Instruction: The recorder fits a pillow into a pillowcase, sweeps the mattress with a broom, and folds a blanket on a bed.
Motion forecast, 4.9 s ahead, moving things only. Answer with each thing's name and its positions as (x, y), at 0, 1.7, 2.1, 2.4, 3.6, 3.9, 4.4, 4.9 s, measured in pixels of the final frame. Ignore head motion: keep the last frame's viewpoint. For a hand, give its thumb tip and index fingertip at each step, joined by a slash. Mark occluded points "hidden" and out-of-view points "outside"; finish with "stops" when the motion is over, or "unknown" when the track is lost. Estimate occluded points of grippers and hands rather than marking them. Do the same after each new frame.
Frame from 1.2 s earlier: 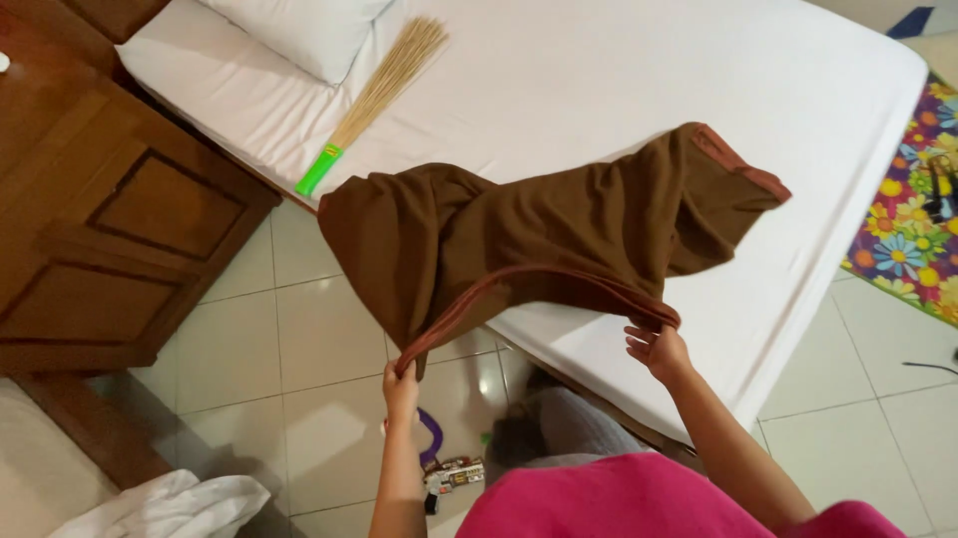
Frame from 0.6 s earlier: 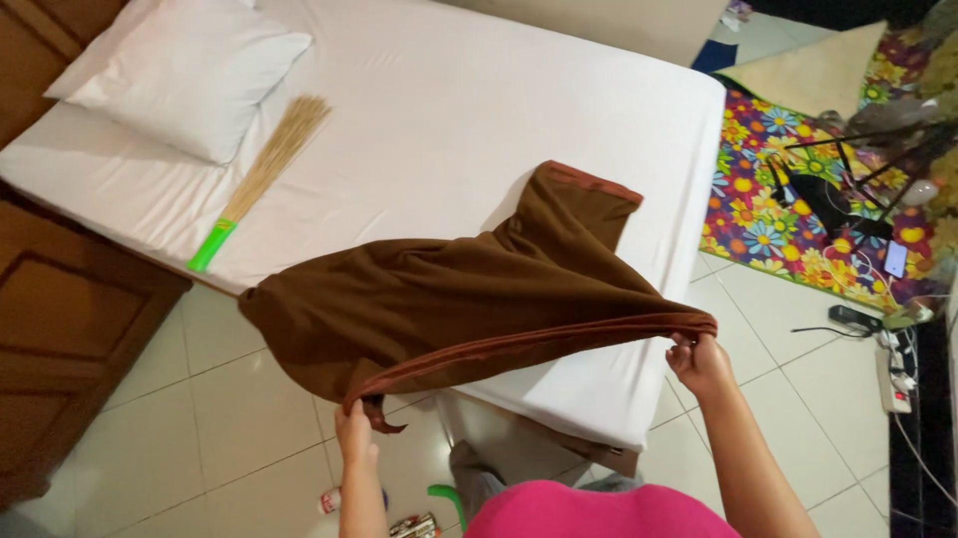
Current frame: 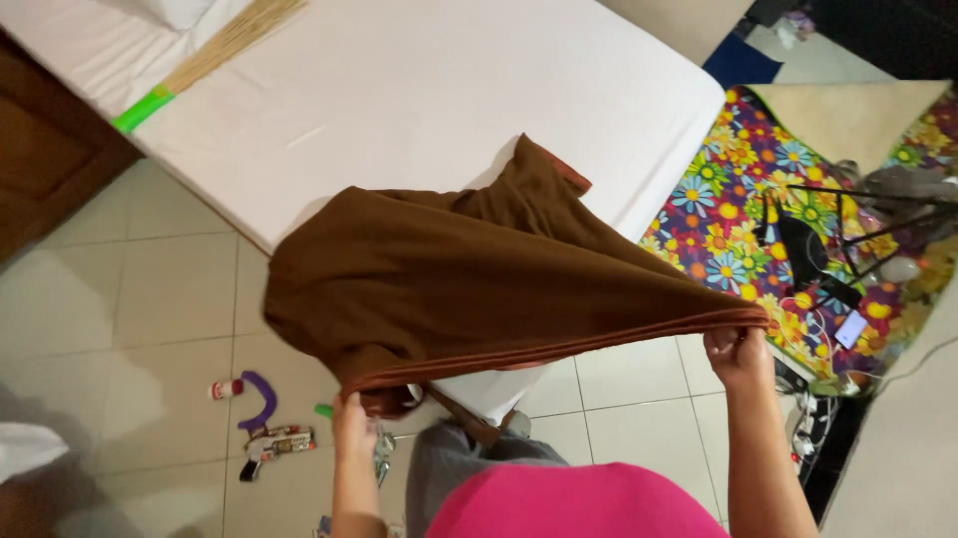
brown blanket with red trim: (479, 284) (589, 47) (510, 212) (519, 221) (653, 103) (634, 123) (571, 182) outside
left hand: (355, 385)/(351, 377) (358, 360)/(295, 378) (483, 434)/(489, 452) (579, 351)/(585, 359) (557, 249)/(540, 236) (610, 230)/(572, 227) (421, 205)/(413, 205) outside
right hand: (758, 314)/(737, 311) outside (729, 192)/(726, 185) (707, 165)/(705, 165) outside outside/(892, 1) outside outside

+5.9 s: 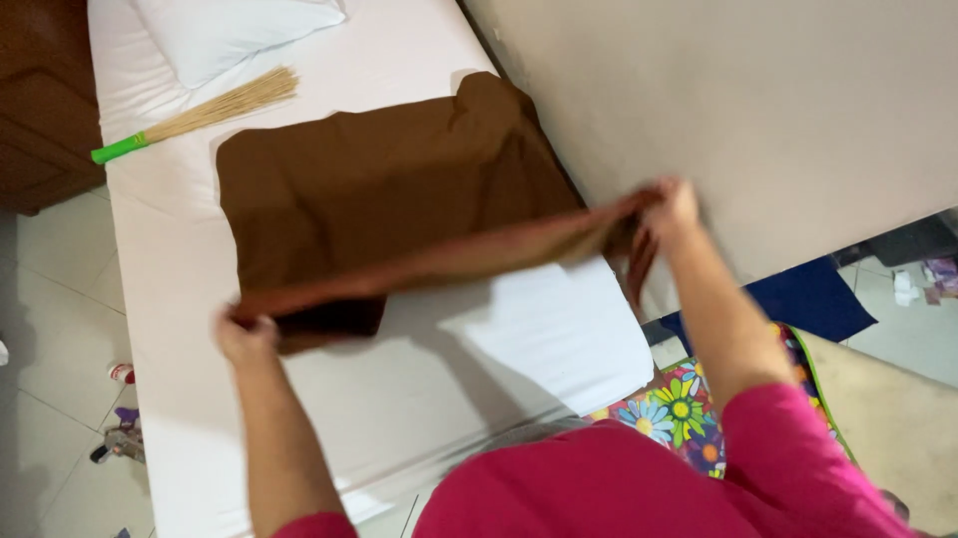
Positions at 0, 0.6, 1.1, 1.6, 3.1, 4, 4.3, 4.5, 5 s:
brown blanket with red trim: (412, 202) (456, 215) (434, 237) (407, 226) (386, 289) (425, 294) (438, 289) (418, 281) (360, 305)
left hand: (227, 303)/(231, 293) (277, 401)/(266, 381) (326, 410)/(329, 395) (299, 431)/(296, 407) (323, 361)/(348, 350) (289, 496)/(297, 481) (288, 478)/(301, 459) (203, 426)/(222, 408) (147, 492)/(158, 468)
right hand: (645, 194)/(639, 189) (712, 281)/(724, 257) (659, 343)/(670, 327) (681, 317)/(697, 305) (445, 409)/(434, 395) (456, 453)/(445, 439) (465, 445)/(457, 432) (443, 432)/(444, 421) (399, 454)/(401, 444)

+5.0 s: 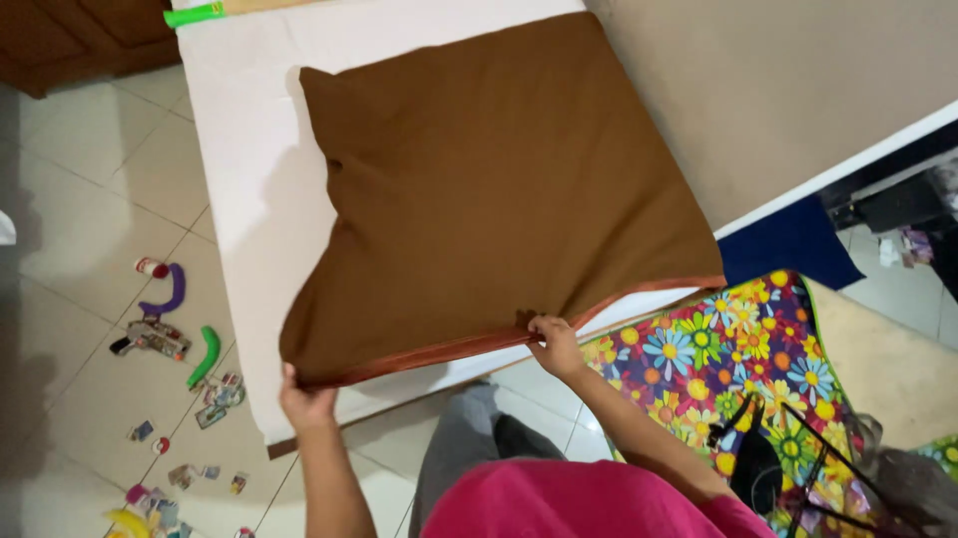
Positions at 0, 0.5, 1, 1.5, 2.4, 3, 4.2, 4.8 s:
brown blanket with red trim: (494, 202) (474, 196) (465, 202) (442, 192) (428, 220) (469, 228) (460, 212) (366, 172)
left hand: (288, 364)/(291, 344) (340, 352)/(352, 343) (345, 331)/(360, 324) (319, 300)/(336, 296) (151, 376)/(169, 360) (219, 431)/(231, 425) (329, 342)/(323, 324) (269, 305)/(271, 300)
right hand: (527, 339)/(531, 329) (420, 371)/(413, 381) (402, 311)/(393, 307) (409, 306)/(395, 310) (523, 293)/(515, 291) (505, 354)/(506, 351) (373, 344)/(365, 330) (291, 318)/(293, 312)

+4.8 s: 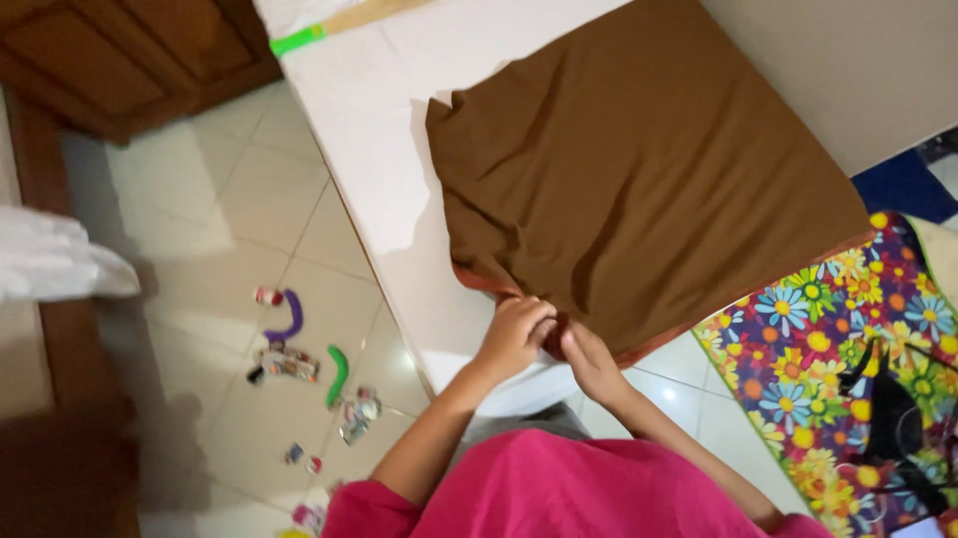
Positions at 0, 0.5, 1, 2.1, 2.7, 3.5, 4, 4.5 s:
brown blanket with red trim: (636, 179) (577, 189) (566, 188) (569, 123) (552, 171) (555, 159) (557, 123) (559, 110)
left hand: (553, 325)/(552, 320) (509, 371)/(510, 356) (506, 315)/(504, 308) (449, 164)/(460, 160) (375, 193)/(375, 196) (413, 157)/(411, 149) (382, 133)/(389, 132) (365, 46)/(361, 49)
right hand: (565, 334)/(550, 329) (530, 369)/(528, 359) (539, 357)/(537, 347) (587, 383)/(584, 376) (589, 468)/(586, 471) (572, 345)/(558, 351) (576, 296)/(573, 298) (601, 410)/(608, 415)

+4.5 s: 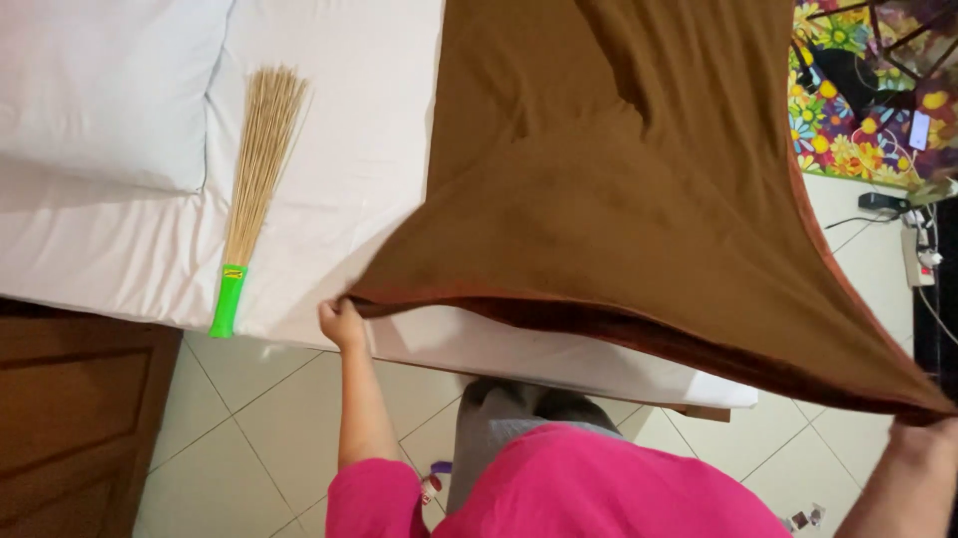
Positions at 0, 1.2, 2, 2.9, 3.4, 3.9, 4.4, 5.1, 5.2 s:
brown blanket with red trim: (614, 179) (569, 157) (595, 237) (604, 235) (628, 231) (613, 233) (596, 241) (576, 204) (564, 206)
left hand: (336, 299)/(335, 306) (284, 311)/(283, 310) (289, 416)/(287, 413) (542, 353)/(534, 339) (668, 361)/(664, 347) (674, 366)/(670, 355) (588, 370)/(580, 361) (382, 355)/(367, 347) (378, 349)/(358, 342)
right hand: outside (879, 356)/(892, 355) (900, 487)/(899, 489) (753, 432)/(767, 429) (729, 416)/(735, 410) (735, 412)/(729, 414) (726, 370)/(748, 357) (558, 327)/(559, 319) (531, 338)/(532, 330)

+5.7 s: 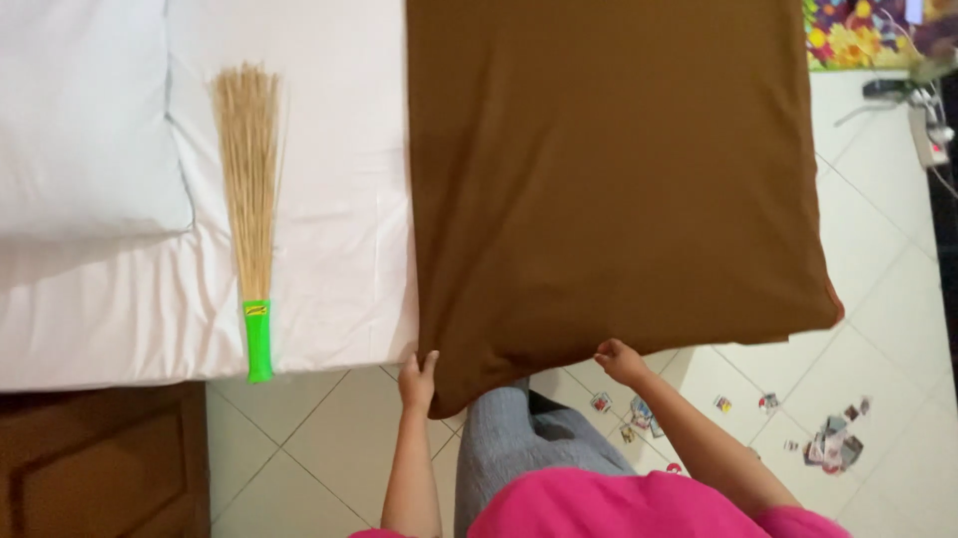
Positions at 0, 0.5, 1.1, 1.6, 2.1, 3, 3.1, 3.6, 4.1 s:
brown blanket with red trim: (614, 172) (603, 172) (615, 145) (597, 92) (597, 92) (618, 82) (625, 82) (618, 65) (618, 76)
stick broom with green handle: (251, 221) (251, 221) (251, 221) (261, 174) (367, 182) (589, 183) (596, 172) (665, 60) (469, 257)
left hand: (433, 353)/(419, 354) (415, 373)/(409, 372) (418, 367)/(414, 373) (289, 285)/(252, 269) (403, 300)/(388, 280) (438, 178)/(433, 185) (447, 163)/(434, 169) (426, 144)/(416, 153) (448, 281)/(447, 280)
right hand: (594, 355)/(601, 348) (591, 326)/(582, 334) (620, 345)/(616, 356) (489, 315)/(494, 316) (395, 276)/(384, 293) (545, 303)/(562, 302) (558, 295)/(574, 291) (609, 185)/(628, 176) (568, 315)/(567, 292)

